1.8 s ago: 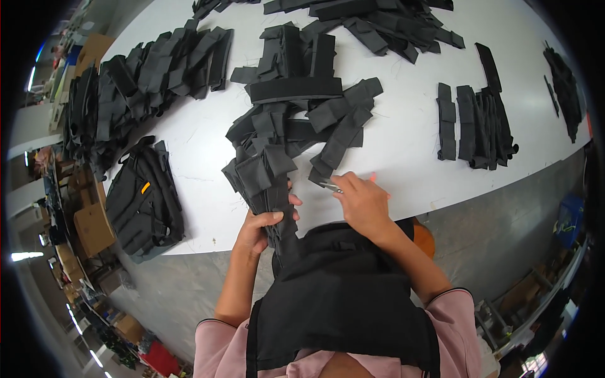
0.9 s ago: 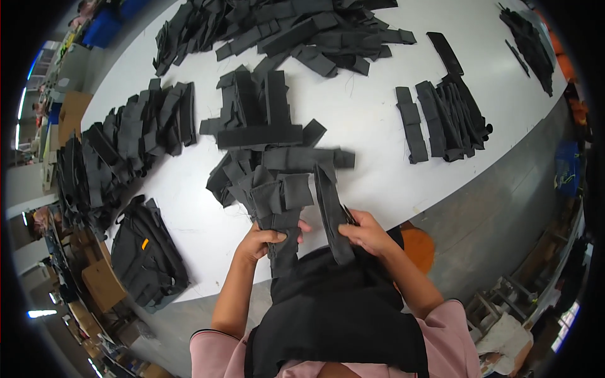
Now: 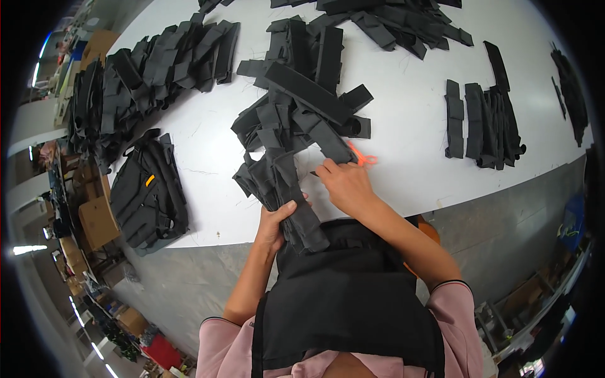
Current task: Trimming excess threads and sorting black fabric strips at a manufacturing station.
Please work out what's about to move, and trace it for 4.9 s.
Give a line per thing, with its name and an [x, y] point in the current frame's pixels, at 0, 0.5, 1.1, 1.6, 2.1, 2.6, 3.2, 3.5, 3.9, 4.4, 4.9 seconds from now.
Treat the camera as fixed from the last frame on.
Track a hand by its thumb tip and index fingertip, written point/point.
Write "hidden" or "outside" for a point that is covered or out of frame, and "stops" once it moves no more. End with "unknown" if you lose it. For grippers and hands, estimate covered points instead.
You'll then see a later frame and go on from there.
thread snips with orange cord: [320, 174] [343, 158] [305, 200] [298, 180] [291, 182] [281, 187] [330, 194] [331, 171] [371, 188] [360, 172] [297, 187]
bundle of black fabric strips: [279, 196] [279, 176] [259, 195] [251, 202] [246, 210] [224, 208] [235, 183] [290, 172] [256, 196] [225, 190] [260, 195]
black fabric strip: [326, 139] [321, 154] [270, 206] [257, 205] [250, 210] [225, 208] hidden hidden hidden hidden hidden
black fabric strip: hidden hidden hidden [276, 154] [276, 154] [276, 154] [276, 154] [316, 160] [344, 197] [340, 175] [278, 191]
left hand: [295, 202]/[295, 189] [300, 180]/[299, 176] [270, 205]/[275, 187] [248, 206]/[264, 198] [244, 219]/[257, 200] [227, 228]/[238, 183] [255, 201]/[256, 175] [297, 181]/[297, 167] [257, 214]/[280, 186] [254, 199]/[248, 185] [276, 207]/[270, 196]
right hand: [325, 180]/[323, 174] [339, 165]/[350, 153] [302, 210]/[308, 202] [304, 188]/[305, 173] [296, 188]/[296, 179] [290, 195]/[288, 178] [325, 196]/[325, 187] [322, 175]/[324, 173] [356, 196]/[362, 196] [348, 175]/[355, 175] [288, 190]/[298, 187]

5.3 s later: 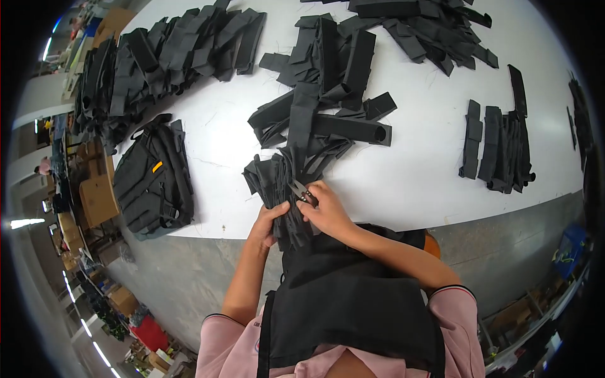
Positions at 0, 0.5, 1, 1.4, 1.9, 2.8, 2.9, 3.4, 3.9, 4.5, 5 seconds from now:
thread snips with orange cord: [304, 194] [325, 185] [301, 183] [306, 178] [335, 180] [323, 183] [307, 177] [380, 170] [489, 232] [494, 240] [480, 221]
bundle of black fabric strips: [280, 196] [268, 204] [274, 206] [272, 207] [301, 171] [256, 212] [255, 214] [277, 190] [483, 145] [505, 160] [480, 157]
black fabric strip: [296, 203] [271, 197] [280, 202] [277, 203] hidden hidden hidden hidden hidden hidden hidden
black fabric strip: [326, 156] [326, 156] [326, 156] [326, 156] [329, 166] [269, 214] [267, 215] hidden hidden hidden hidden
left hand: [287, 203]/[294, 196] [261, 208]/[285, 201] [269, 211]/[290, 201] [264, 214]/[288, 201] [307, 182]/[300, 167] [261, 230]/[274, 214] [257, 233]/[273, 214] [292, 211]/[299, 180] [500, 162]/[494, 156] [501, 148]/[529, 150] [483, 140]/[510, 138]
right hand: [298, 203]/[305, 198] [330, 195]/[330, 185] [306, 193]/[308, 183] [316, 194]/[314, 185] [329, 177]/[333, 178] [314, 196]/[318, 178] [311, 187]/[315, 170] [371, 178]/[374, 169] [483, 229]/[485, 225] [490, 235]/[491, 231] [473, 211]/[473, 206]

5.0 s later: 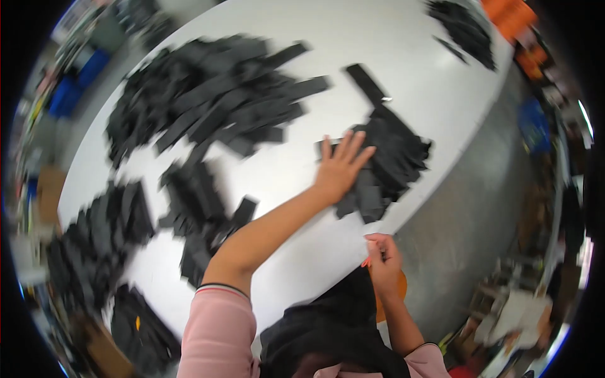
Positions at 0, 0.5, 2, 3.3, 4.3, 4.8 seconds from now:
thread snips with orange cord: [380, 248] [214, 213] [227, 286] [239, 270] [228, 227] hidden
loose bunch of black fabric strips: [192, 198] [192, 198] [192, 198] [192, 198] [215, 248] [103, 256]
left hand: [350, 170]/[372, 147] [203, 249]/[179, 242] [171, 311]/[166, 305] [255, 312]/[228, 299] [189, 301]/[178, 290] [192, 253]/[166, 241]
right hand: [367, 245]/[365, 241] [204, 221]/[211, 212] [224, 285]/[221, 280] [241, 266]/[230, 261] [223, 245]/[219, 220] unknown

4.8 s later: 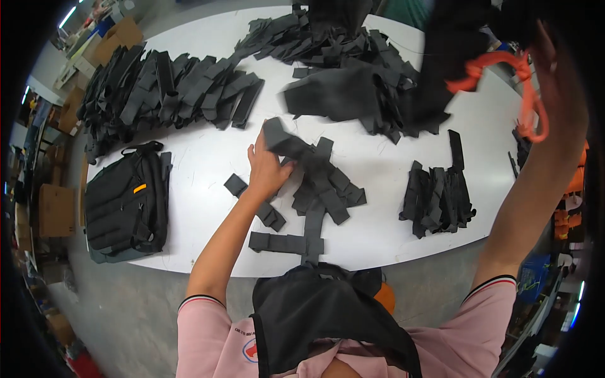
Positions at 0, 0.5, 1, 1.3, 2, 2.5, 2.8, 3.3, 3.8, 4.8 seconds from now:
thread snips with orange cord: [534, 52] [422, 108] [362, 142] [297, 239] [246, 228] [244, 231] [240, 231] [234, 232] [278, 234] [254, 228]
bundle of black fabric strips: hidden hidden [260, 246] [248, 255] [229, 262] [224, 262] [226, 261] [222, 262] [233, 227] [230, 260]
loose bunch of black fabric strips: [397, 85] [294, 139] [260, 160] stops
black fabric strip: hidden hidden hidden [243, 214] [243, 214] [243, 214] [243, 214] [243, 214] [243, 214] [226, 251]
left hand: [294, 164]/[283, 136] [334, 120]/[358, 120] [267, 239]/[273, 236] [236, 249]/[256, 240] [213, 259]/[232, 251] [210, 258]/[224, 243] [209, 257]/[226, 242] [207, 259]/[222, 244] [234, 241]/[230, 224] [223, 258]/[241, 246]

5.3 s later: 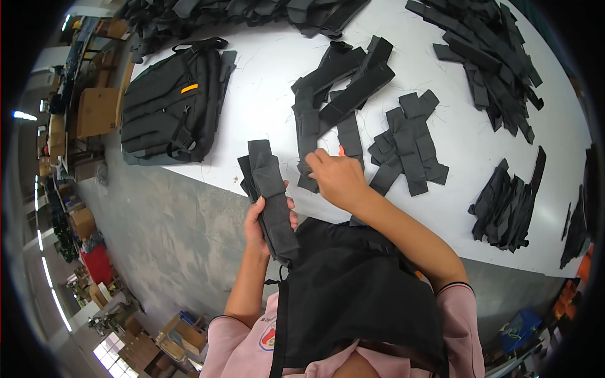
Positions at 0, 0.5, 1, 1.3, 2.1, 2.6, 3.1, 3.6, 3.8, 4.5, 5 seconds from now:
thread snips with orange cord: [310, 169] [298, 169] [305, 162] [316, 141] [285, 137] [276, 140] [269, 139] [289, 139] [306, 147] [277, 136] [267, 149]
bundle of black fabric strips: [270, 200] [252, 207] [236, 188] [296, 133] [264, 182] [256, 188] [250, 192] [223, 186] [256, 113] [244, 170] [242, 187]
black fabric strip: [275, 198] [251, 206] hidden hidden hidden hidden hidden hidden hidden hidden hidden
black fabric strip: hidden hidden hidden hidden [261, 102] [261, 102] [261, 102] [261, 102] [261, 102] [231, 148] [227, 158]
left hand: [259, 196]/[285, 184] [240, 208]/[269, 190] [228, 189]/[255, 175] [305, 137]/[301, 130] [262, 180]/[281, 173] [254, 190]/[274, 180] [252, 197]/[268, 189] [240, 199]/[235, 182] [261, 128]/[242, 112] [254, 175]/[258, 168] [251, 201]/[254, 186]
right hand: [320, 173]/[316, 166] [304, 179]/[306, 169] [307, 170]/[312, 158] [311, 150]/[314, 151] [298, 139]/[292, 133] [293, 144]/[286, 140] [280, 143]/[280, 136] [289, 147]/[294, 136] [300, 156]/[305, 147] [285, 143]/[282, 131] [276, 155]/[272, 148]

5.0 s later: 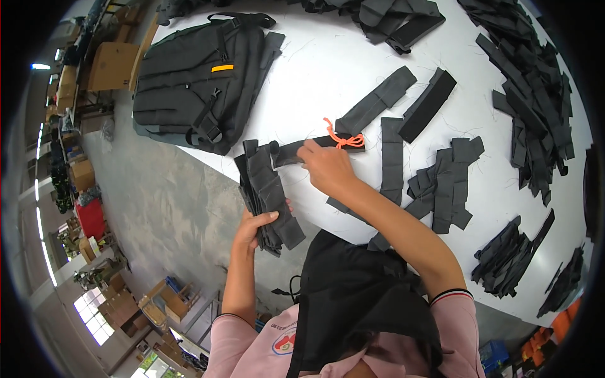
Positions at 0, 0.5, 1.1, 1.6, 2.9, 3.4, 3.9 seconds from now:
thread snips with orange cord: [300, 159] [280, 177] [322, 194] [380, 163] [322, 139] [356, 133] [330, 155]
bundle of black fabric strips: [267, 197] [263, 202] [298, 157] [315, 152] [285, 184] [290, 93] [306, 149]
black fabric strip: [317, 148] [317, 148] [317, 148] [349, 191] [320, 196] hidden hidden
black fabric strip: [376, 101] [376, 101] [376, 101] [376, 101] [376, 101] [376, 101] [361, 135]
left hand: [276, 216]/[279, 195] [271, 224]/[273, 201] [285, 191]/[275, 153] [308, 185]/[297, 151] [281, 186]/[298, 178] [305, 103]/[280, 86] [303, 156]/[313, 151]
right hand: [308, 167]/[306, 159] [297, 180]/[289, 175] [328, 204]/[327, 193] [370, 170]/[370, 170] [337, 150]/[330, 140] [349, 136]/[358, 124] [317, 162]/[329, 146]

